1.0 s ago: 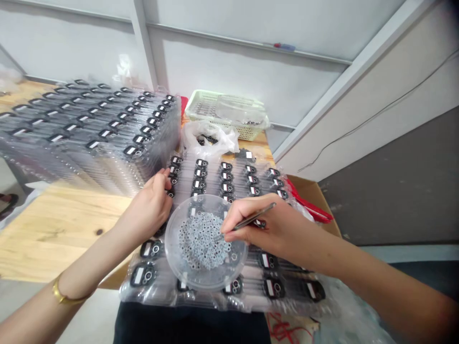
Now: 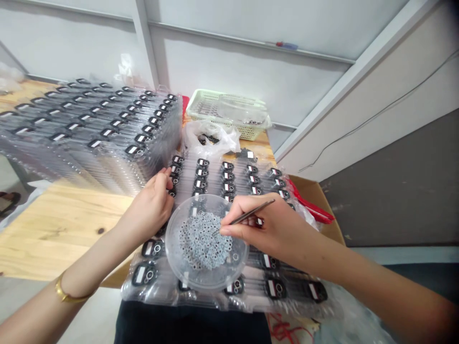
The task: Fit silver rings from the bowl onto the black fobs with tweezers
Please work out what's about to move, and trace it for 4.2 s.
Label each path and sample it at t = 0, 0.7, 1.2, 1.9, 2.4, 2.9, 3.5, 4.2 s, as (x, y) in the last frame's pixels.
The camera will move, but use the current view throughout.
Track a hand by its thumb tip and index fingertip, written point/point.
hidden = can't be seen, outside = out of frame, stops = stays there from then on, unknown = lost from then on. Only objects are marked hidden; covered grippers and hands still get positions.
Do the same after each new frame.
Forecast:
metal tweezers: (246, 215) (249, 202) (229, 153) (226, 156) (231, 150) (247, 211) (254, 191) (256, 158)
small silver ring: hidden (212, 227) (209, 166) stops
small silver ring: hidden hidden hidden hidden hidden hidden (215, 215) (235, 171)
right hand: (220, 231)/(225, 235) (225, 209)/(233, 218) (215, 157)/(219, 163) (212, 160)/(215, 165) (219, 153)/(224, 159) (222, 222)/(226, 228) (231, 195)/(239, 203) (244, 159)/(251, 166)

